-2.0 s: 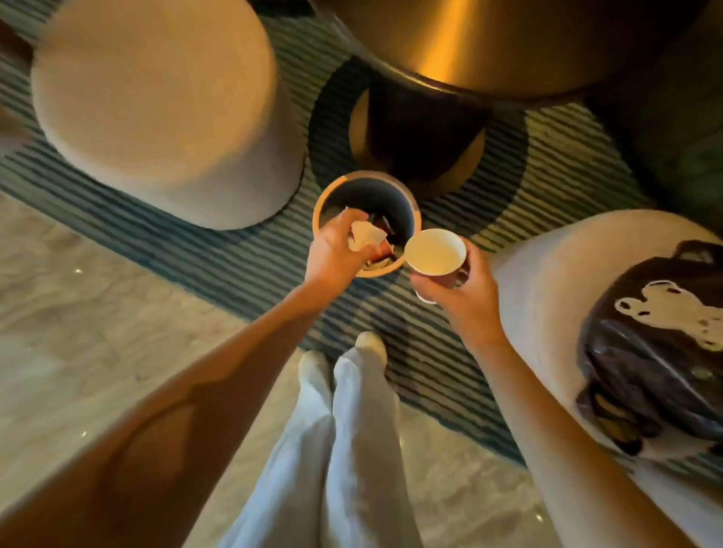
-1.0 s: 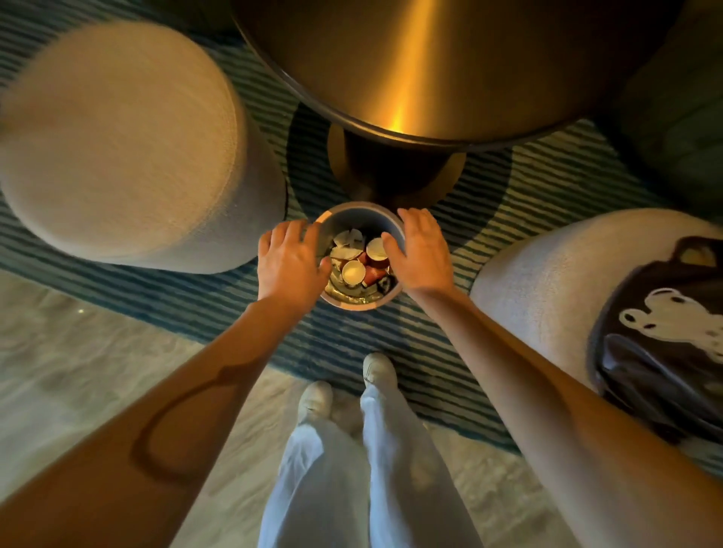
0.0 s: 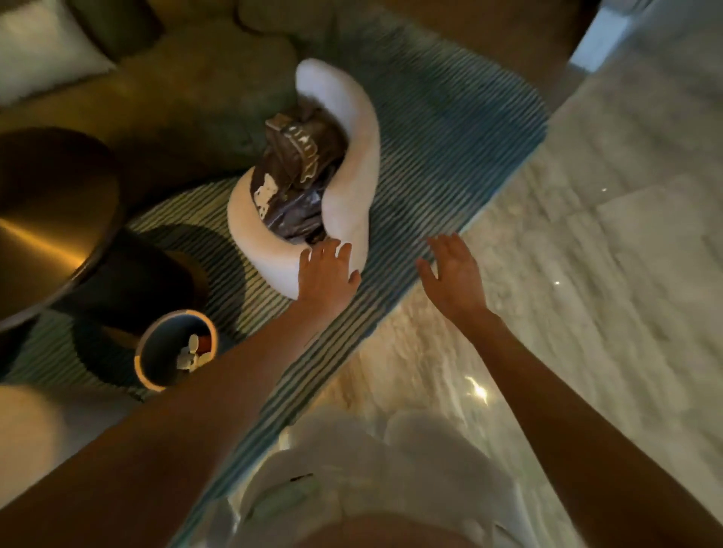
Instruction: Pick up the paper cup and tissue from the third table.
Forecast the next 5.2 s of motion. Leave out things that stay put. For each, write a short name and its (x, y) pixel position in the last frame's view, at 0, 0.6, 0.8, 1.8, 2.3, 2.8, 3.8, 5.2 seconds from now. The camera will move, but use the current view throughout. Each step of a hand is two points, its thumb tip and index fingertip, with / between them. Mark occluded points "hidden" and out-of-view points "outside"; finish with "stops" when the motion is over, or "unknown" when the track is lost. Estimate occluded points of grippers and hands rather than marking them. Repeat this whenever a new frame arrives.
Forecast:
left hand: (356, 272)/(345, 245) (546, 127)/(529, 111) (581, 49)/(565, 33) outside outside outside outside outside
right hand: (418, 259)/(428, 246) (605, 136)/(613, 122) (631, 60)/(638, 51) outside outside outside outside outside

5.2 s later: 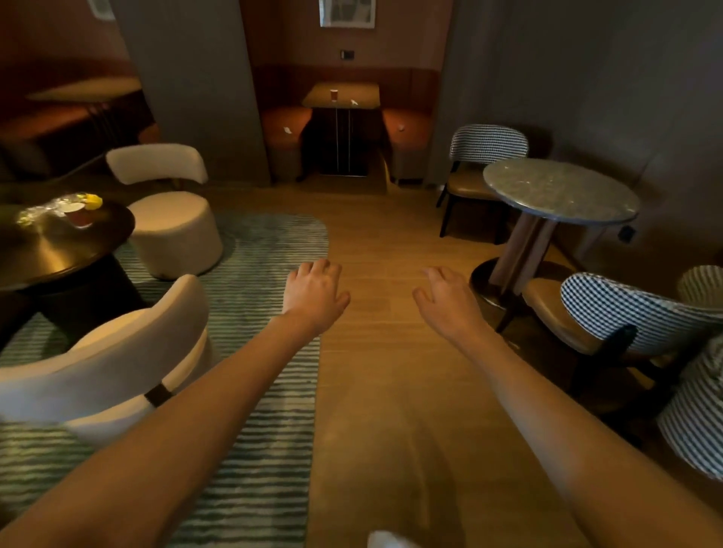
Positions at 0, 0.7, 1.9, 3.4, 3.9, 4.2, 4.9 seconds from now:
left hand: (350, 289)/(337, 265) (384, 180)/(377, 170) (370, 123)/(363, 120) (332, 90)/(329, 88) (325, 85)/(321, 83) (322, 89)/(319, 88) (322, 94)/(322, 93)
right hand: (415, 284)/(424, 266) (422, 173)/(425, 168) (388, 124)/(390, 123) (347, 91)/(348, 90) (337, 88)/(339, 87) (334, 90)/(338, 88) (331, 95)/(336, 95)

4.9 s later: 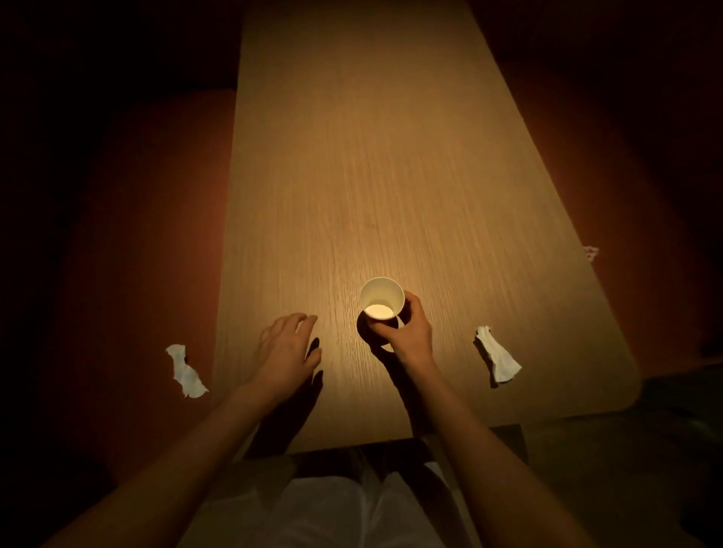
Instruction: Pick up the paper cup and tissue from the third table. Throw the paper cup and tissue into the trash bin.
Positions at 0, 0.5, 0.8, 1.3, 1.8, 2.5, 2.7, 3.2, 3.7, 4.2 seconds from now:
red paper cup: (382, 303) (413, 286) (545, 318) (618, 393) (629, 415) outside outside hidden hidden hidden
crumpled white tissue: (498, 355) (498, 355) (498, 355) (506, 356) (536, 349) outside outside hidden hidden hidden
left hand: (321, 341)/(315, 308) (360, 328)/(357, 298) (472, 351)/(477, 312) (491, 367)/(499, 344) (537, 358)/(538, 344) outside outside unknown
right hand: (369, 325)/(394, 295) (393, 305)/(423, 273) (518, 334)/(557, 307) (589, 402)/(625, 385) (587, 417)/(644, 410) outside outside unknown

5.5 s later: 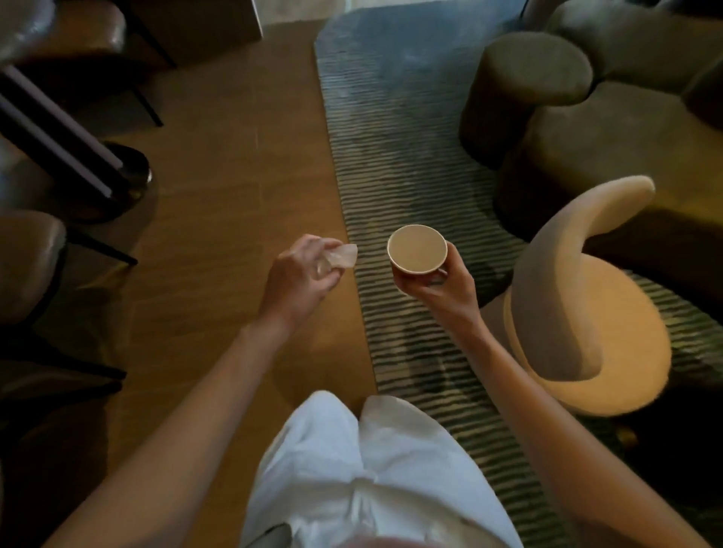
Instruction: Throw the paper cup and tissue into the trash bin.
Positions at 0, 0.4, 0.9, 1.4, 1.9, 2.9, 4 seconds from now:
red paper cup: (418, 254) (409, 165) (446, 93) (452, 33) outside outside outside
crumpled white tissue: (338, 258) (339, 88) outside outside outside outside outside
left hand: (341, 272)/(342, 245) (341, 100)/(341, 81) outside outside outside outside outside
right hand: (396, 278)/(422, 241) (380, 104)/(402, 80) outside outside outside outside outside

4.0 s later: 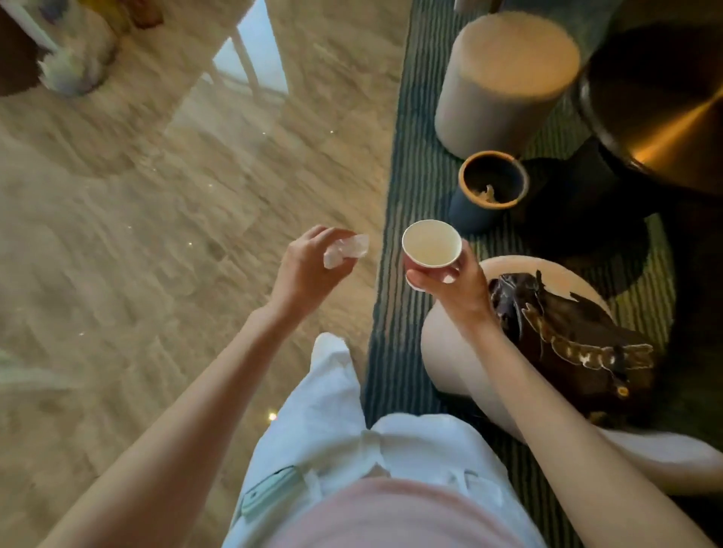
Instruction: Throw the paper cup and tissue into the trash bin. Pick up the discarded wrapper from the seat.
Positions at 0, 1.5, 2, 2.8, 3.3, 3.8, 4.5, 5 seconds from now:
red paper cup: (432, 251) (474, 226) (474, 226) hidden hidden hidden hidden hidden
left hand: (352, 260)/(351, 239) (500, 123)/(511, 118) (499, 136)/(524, 140) (478, 490)/(524, 537) outside outside unknown
right hand: (410, 277)/(437, 239) (502, 145)/(527, 157) (476, 175)/(482, 202) (349, 539)/outside outside outside unknown

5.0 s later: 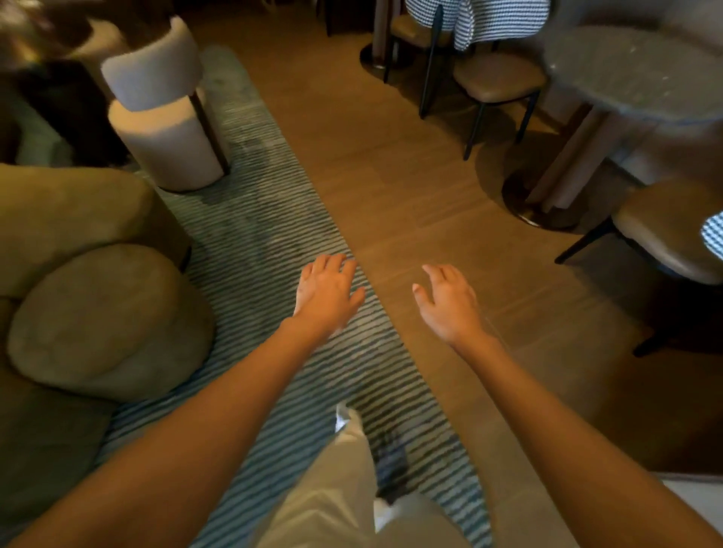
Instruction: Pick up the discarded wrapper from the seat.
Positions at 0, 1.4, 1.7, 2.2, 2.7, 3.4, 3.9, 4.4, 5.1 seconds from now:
left hand: (364, 284)/(354, 258) (396, 35)/(385, 28) (376, 1)/outside outside outside outside outside outside outside
right hand: (416, 284)/(425, 266) (420, 31)/(421, 30) outside outside outside outside outside outside outside

